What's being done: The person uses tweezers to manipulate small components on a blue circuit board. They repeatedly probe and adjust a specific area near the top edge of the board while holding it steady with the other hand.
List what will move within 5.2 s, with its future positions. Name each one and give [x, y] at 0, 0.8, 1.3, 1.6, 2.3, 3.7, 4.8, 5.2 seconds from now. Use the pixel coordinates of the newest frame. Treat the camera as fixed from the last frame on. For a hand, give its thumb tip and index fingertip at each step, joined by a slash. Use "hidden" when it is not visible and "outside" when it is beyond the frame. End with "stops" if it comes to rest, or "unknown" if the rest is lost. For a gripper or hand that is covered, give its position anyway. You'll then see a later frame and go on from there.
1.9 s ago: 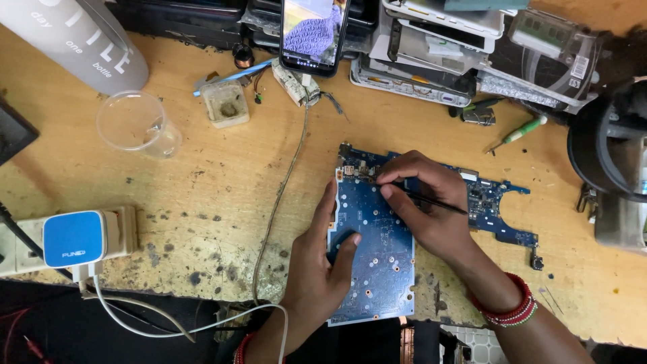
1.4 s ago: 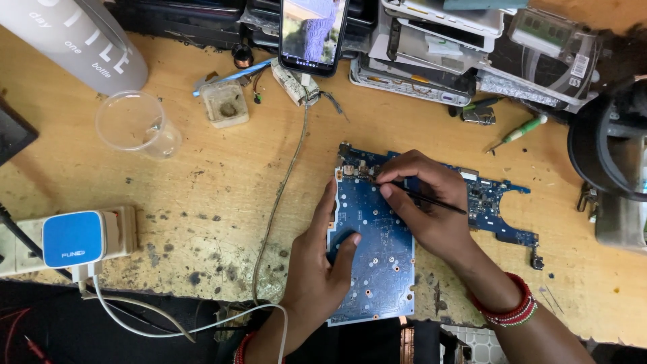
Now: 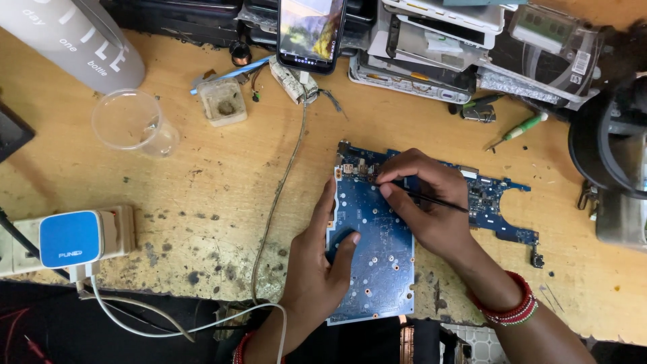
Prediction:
black metal tweezers: [419, 195] [421, 195] [420, 194] [421, 193] [428, 185] [420, 200] [429, 248] [428, 241]
blue circuit board with white edge: [373, 247] [373, 247] [372, 247] [372, 247] [376, 243] [375, 245] [387, 247] [388, 246]
left hand: [356, 233]/[328, 178] [356, 235]/[328, 178] [356, 234]/[328, 179] [356, 234]/[328, 179] [359, 233]/[331, 177] [359, 240]/[335, 190] [370, 255]/[352, 202] [370, 254]/[352, 202]
right hand: [381, 183]/[378, 181] [382, 182]/[379, 182] [380, 182]/[378, 181] [382, 181]/[378, 180] [400, 182]/[393, 169] [377, 191]/[380, 186] [397, 231]/[408, 230] [399, 222]/[407, 221]

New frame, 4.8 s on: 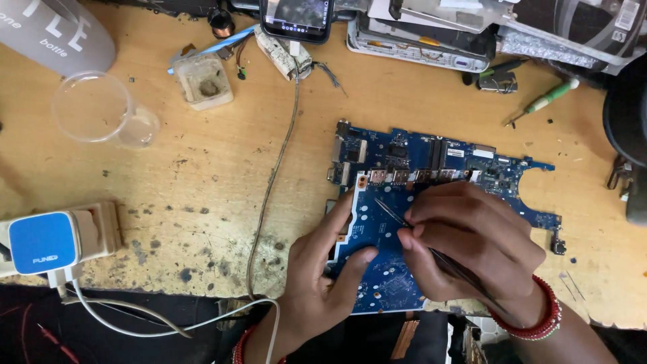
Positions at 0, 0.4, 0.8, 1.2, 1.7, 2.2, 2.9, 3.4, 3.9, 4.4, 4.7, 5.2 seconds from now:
black metal tweezers: [437, 255] [436, 246] [442, 241] [441, 237] [448, 246] [441, 229] [450, 233] [446, 235] [448, 254] stops
blue circuit board with white edge: [389, 246] [391, 245] [388, 244] [388, 244] [389, 244] [386, 242] [386, 245] [383, 253] stops
left hand: [369, 255]/[349, 196] [370, 254]/[349, 195] [369, 252]/[347, 193] [369, 251]/[348, 192] [369, 252]/[350, 195] [368, 250]/[345, 192] [366, 251]/[346, 192] [364, 253]/[347, 196] [357, 248]/[355, 220] [360, 248]/[356, 226] [359, 247]/[355, 222] [359, 247]/[357, 219]
right hand: [399, 233]/[411, 233] [401, 223]/[411, 222] [400, 217]/[410, 217] [400, 217]/[415, 226] [404, 221]/[417, 223] [402, 217]/[416, 217] [409, 216]/[419, 211] [422, 228]/[433, 207] [414, 240]/[406, 226] [404, 231]/[399, 227] [400, 237]/[397, 229] [401, 234]/[399, 224]

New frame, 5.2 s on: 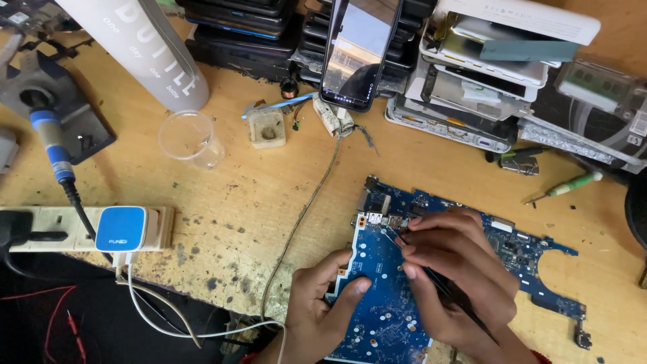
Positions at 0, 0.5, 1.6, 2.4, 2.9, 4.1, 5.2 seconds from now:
black metal tweezers: [440, 285] [433, 282] [428, 281] [428, 279] [432, 282] [426, 283] [424, 278]

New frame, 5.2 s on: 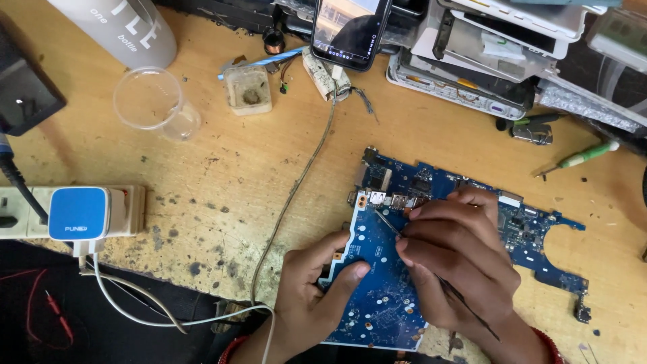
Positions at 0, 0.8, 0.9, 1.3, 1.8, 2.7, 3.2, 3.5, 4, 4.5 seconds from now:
black metal tweezers: [435, 274] [441, 272] [438, 270] [438, 270] [435, 272] [467, 262] [451, 250] [466, 244] [439, 266] [436, 271]
right hand: [403, 260]/[395, 252] [409, 254]/[403, 248] [406, 254]/[400, 248] [406, 254]/[399, 248] [405, 253]/[398, 248] [434, 240]/[428, 236] [410, 239]/[421, 227] [427, 234]/[424, 225] [404, 249]/[395, 238] [392, 248]/[393, 231]

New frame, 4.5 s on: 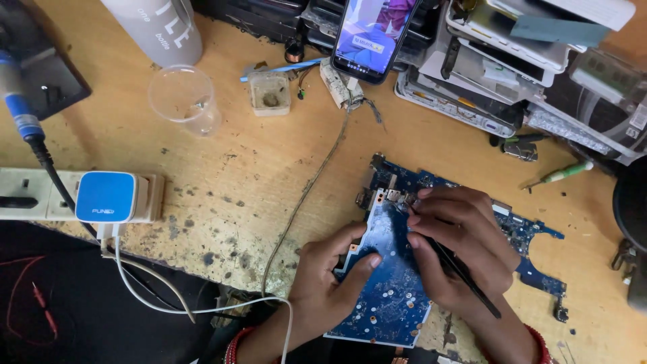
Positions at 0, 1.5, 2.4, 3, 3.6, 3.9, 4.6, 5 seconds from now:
black metal tweezers: [446, 256] [476, 239] [458, 244] [454, 246] [450, 250] [451, 250] [439, 243] [437, 242]
right hand: [407, 235]/[408, 222] [426, 217]/[437, 213] [416, 222]/[418, 217] [415, 223]/[417, 218] [414, 226]/[415, 221] [414, 226]/[415, 221] [409, 227]/[408, 217] [407, 226]/[404, 218]

